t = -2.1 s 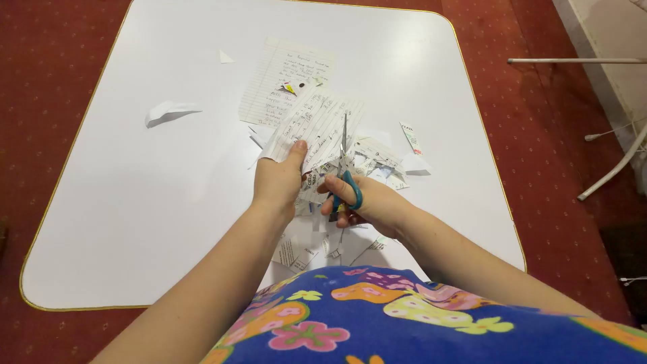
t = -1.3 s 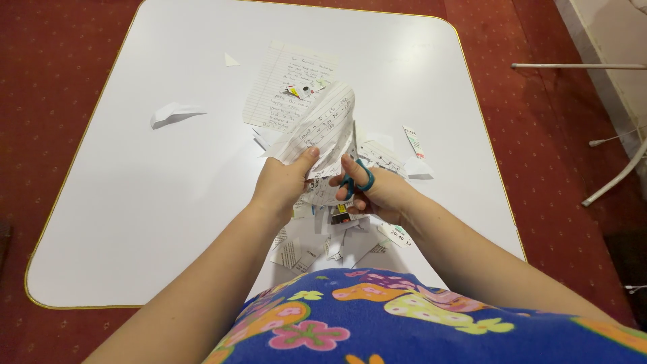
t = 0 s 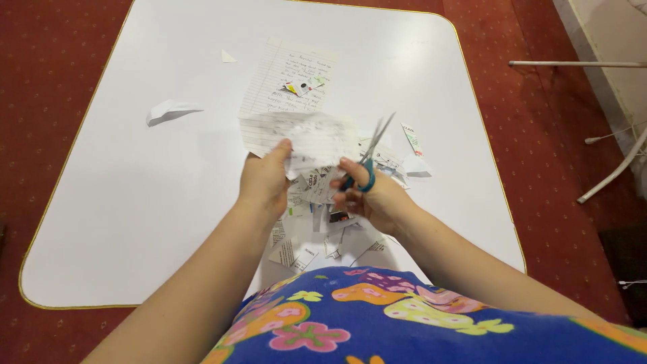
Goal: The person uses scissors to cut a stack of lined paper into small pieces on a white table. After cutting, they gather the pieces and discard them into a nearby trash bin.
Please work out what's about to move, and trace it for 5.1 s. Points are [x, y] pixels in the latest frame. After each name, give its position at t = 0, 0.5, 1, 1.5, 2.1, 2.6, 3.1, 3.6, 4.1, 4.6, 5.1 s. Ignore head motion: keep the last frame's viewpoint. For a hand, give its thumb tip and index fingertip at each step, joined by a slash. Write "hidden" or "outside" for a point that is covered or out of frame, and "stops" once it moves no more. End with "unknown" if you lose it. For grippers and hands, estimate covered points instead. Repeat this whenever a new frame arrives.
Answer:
teal-handled scissors: [367, 162] [340, 181] [345, 172] [349, 167] [355, 164] [367, 164] [340, 176] [342, 173] [344, 169] [355, 155] [361, 155]
creased piece of lined paper: [300, 140] [311, 131] [315, 139] [309, 140] [310, 148] [307, 149] [301, 119] [308, 122] [305, 131] [315, 139] [317, 145]
left hand: [287, 140]/[288, 130] [296, 130]/[292, 120] [298, 141]/[297, 138] [297, 145]/[300, 142] [300, 152]/[302, 149] [296, 149]/[294, 148] [296, 120]/[293, 120] [310, 128]/[302, 125] [310, 140]/[310, 146] [317, 148]/[317, 151] [319, 156]/[321, 156]
right hand: [345, 160]/[341, 174] [333, 185]/[319, 206] [336, 173]/[323, 196] [339, 163]/[328, 188] [352, 150]/[345, 182] [360, 151]/[345, 178] [332, 183]/[316, 198] [330, 181]/[321, 200] [333, 168]/[326, 197] [357, 146]/[331, 179] [357, 141]/[347, 171]

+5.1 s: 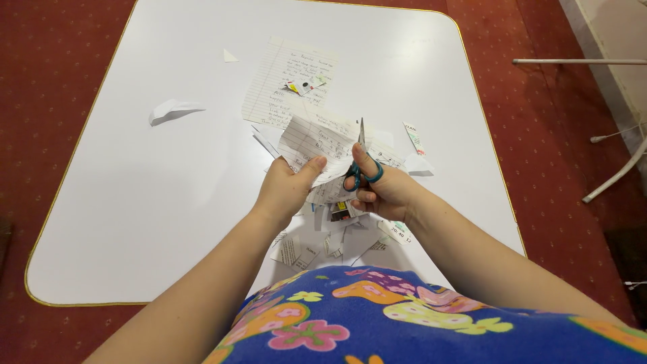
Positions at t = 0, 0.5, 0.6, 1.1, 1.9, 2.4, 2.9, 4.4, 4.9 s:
teal-handled scissors: [363, 158] [355, 168] [351, 173] [349, 173] [358, 159] [368, 160] [387, 148] [334, 171] [333, 165]
creased piece of lined paper: [318, 148] [302, 122] [306, 118] [309, 132] [321, 137] [329, 145] [342, 140] [299, 129] [298, 137]
left hand: [321, 159]/[323, 158] [304, 131]/[305, 134] [308, 125]/[308, 127] [315, 142]/[316, 146] [330, 160]/[330, 169] [324, 167]/[323, 169] [351, 169]/[342, 166] [302, 154]/[300, 155] [307, 159]/[307, 160]
right hand: [358, 143]/[348, 174] [351, 167]/[331, 193] [343, 177]/[324, 196] [343, 181]/[331, 202] [352, 159]/[341, 186] [356, 159]/[350, 183] [360, 153]/[362, 154] [321, 179]/[313, 194] [320, 163]/[315, 188]

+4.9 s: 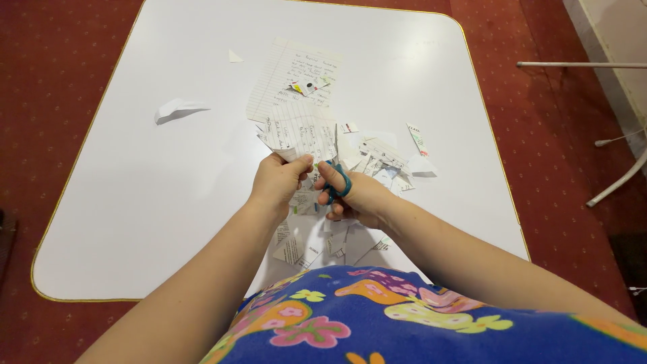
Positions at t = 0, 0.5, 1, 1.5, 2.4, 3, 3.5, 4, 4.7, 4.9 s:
teal-handled scissors: [336, 164] [336, 161] [338, 163] [335, 175] [336, 171] [342, 167] [344, 169] [333, 181] [342, 173] [341, 174]
creased piece of lined paper: [301, 136] [302, 138] [302, 141] [292, 124] [306, 120] [312, 138] [304, 132] [301, 129] [312, 138] [312, 140]
left hand: [310, 158]/[310, 160] [308, 167]/[306, 167] [307, 173]/[305, 174] [280, 149]/[282, 152] [296, 140]/[295, 150] [301, 157]/[301, 163] [294, 154]/[293, 160] [303, 149]/[301, 156] [307, 156]/[308, 162] [305, 157]/[307, 160]
right hand: [322, 162]/[318, 187] [323, 157]/[319, 183] [325, 157]/[320, 185] [325, 177]/[319, 198] [323, 176]/[316, 193] [327, 169]/[326, 190] [331, 174]/[330, 192] [316, 195]/[322, 210] [327, 178]/[325, 195] [328, 181]/[327, 197]

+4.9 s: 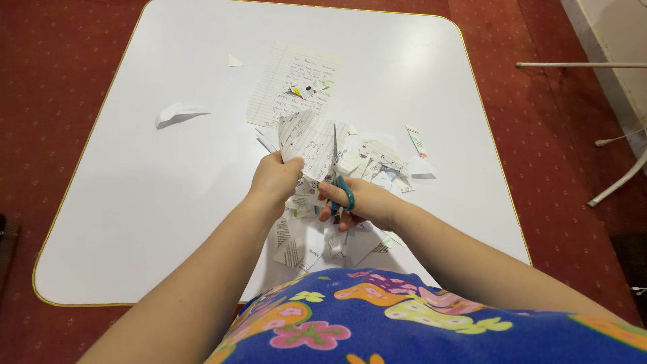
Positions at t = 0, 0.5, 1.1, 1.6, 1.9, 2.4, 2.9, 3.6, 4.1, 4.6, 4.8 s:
creased piece of lined paper: [307, 143] [310, 145] [300, 151] [303, 147] [303, 151] [311, 159] [305, 154] [305, 147] [313, 155] [318, 166] [317, 169]
left hand: [301, 160]/[302, 163] [301, 161]/[302, 160] [292, 165]/[289, 169] [290, 157]/[297, 162] [290, 161]/[297, 167] [299, 168]/[303, 176] [295, 162]/[300, 167] [297, 155]/[304, 160] [305, 165]/[310, 172] [312, 175]/[312, 178] [312, 176]/[312, 179]
right hand: [323, 183]/[323, 200] [324, 177]/[328, 199] [330, 184]/[329, 202] [327, 196]/[331, 212] [325, 204]/[335, 221] [330, 197]/[333, 212] [332, 191]/[333, 207] [324, 205]/[328, 220] [326, 201]/[330, 215] [328, 196]/[332, 210] [330, 195]/[337, 210]

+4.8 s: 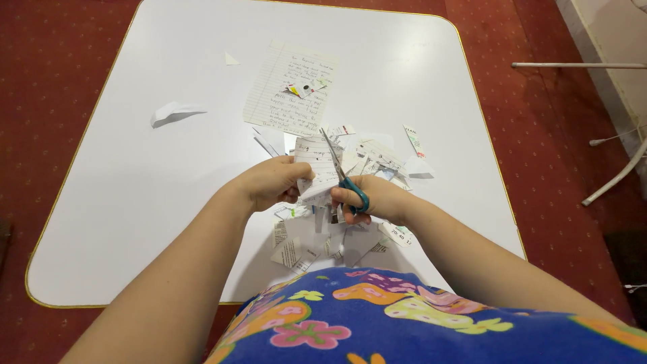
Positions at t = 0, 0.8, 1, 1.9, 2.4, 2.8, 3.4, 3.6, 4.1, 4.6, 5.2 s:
teal-handled scissors: [342, 176] [335, 188] [335, 191] [339, 183] [345, 183] [355, 177] [350, 169] [348, 173] [372, 165] [366, 170] [371, 166]
creased piece of lined paper: [317, 167] [300, 135] [298, 130] [321, 141] [329, 165] [329, 184] hidden hidden hidden hidden hidden
handwritten lined notebook sheet: [290, 87] [290, 87] [290, 87] [290, 87] [290, 87] [290, 87] [268, 99] [264, 100] [294, 99] [298, 110] [301, 111]
left hand: [312, 173]/[312, 177] [303, 150]/[305, 155] [302, 148]/[304, 152] [316, 162]/[316, 170] [325, 181]/[320, 183] [325, 201]/[318, 205] [296, 136]/[242, 111] [292, 141]/[246, 119] [277, 132]/[276, 124] [265, 141]/[272, 132] [262, 140]/[269, 130]
right hand: [331, 193]/[337, 208] [320, 208]/[331, 220] [322, 212]/[335, 224] [323, 201]/[333, 213] [329, 199]/[339, 214] [340, 187]/[349, 205] [333, 179]/[336, 196] [331, 183]/[334, 200] [355, 172]/[353, 188] [355, 178]/[345, 191] [355, 173]/[352, 186]

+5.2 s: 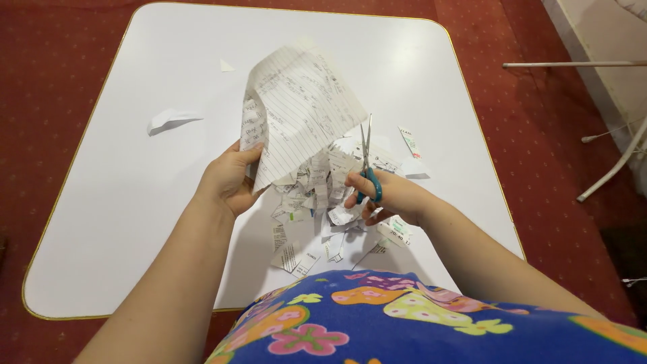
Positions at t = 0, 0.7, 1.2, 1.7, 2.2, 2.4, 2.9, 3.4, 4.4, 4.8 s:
teal-handled scissors: [366, 168] [363, 167] [362, 158] [361, 163] [363, 163] [346, 180] [343, 173] [352, 165] [363, 153] [352, 175]
handwritten lined notebook sheet: [298, 113] [310, 119] [306, 143] [300, 149] [293, 144] [283, 120] [303, 122] [308, 139] [295, 166] [297, 136]
left hand: [259, 143]/[266, 134] [265, 150]/[273, 143] [265, 163]/[272, 157] [258, 169]/[265, 164] [252, 165]/[260, 158] [249, 149]/[254, 142] [268, 153]/[275, 145] [274, 164]/[282, 158] [269, 180]/[276, 172] [251, 157]/[262, 147]
right hand: [351, 175]/[348, 188] [346, 176]/[350, 192] [350, 159]/[344, 183] [348, 163]/[347, 188] [352, 163]/[350, 190] [333, 190]/[330, 203] [331, 179]/[329, 199] [337, 164]/[334, 188] [353, 149]/[349, 175] [343, 180]/[331, 198]

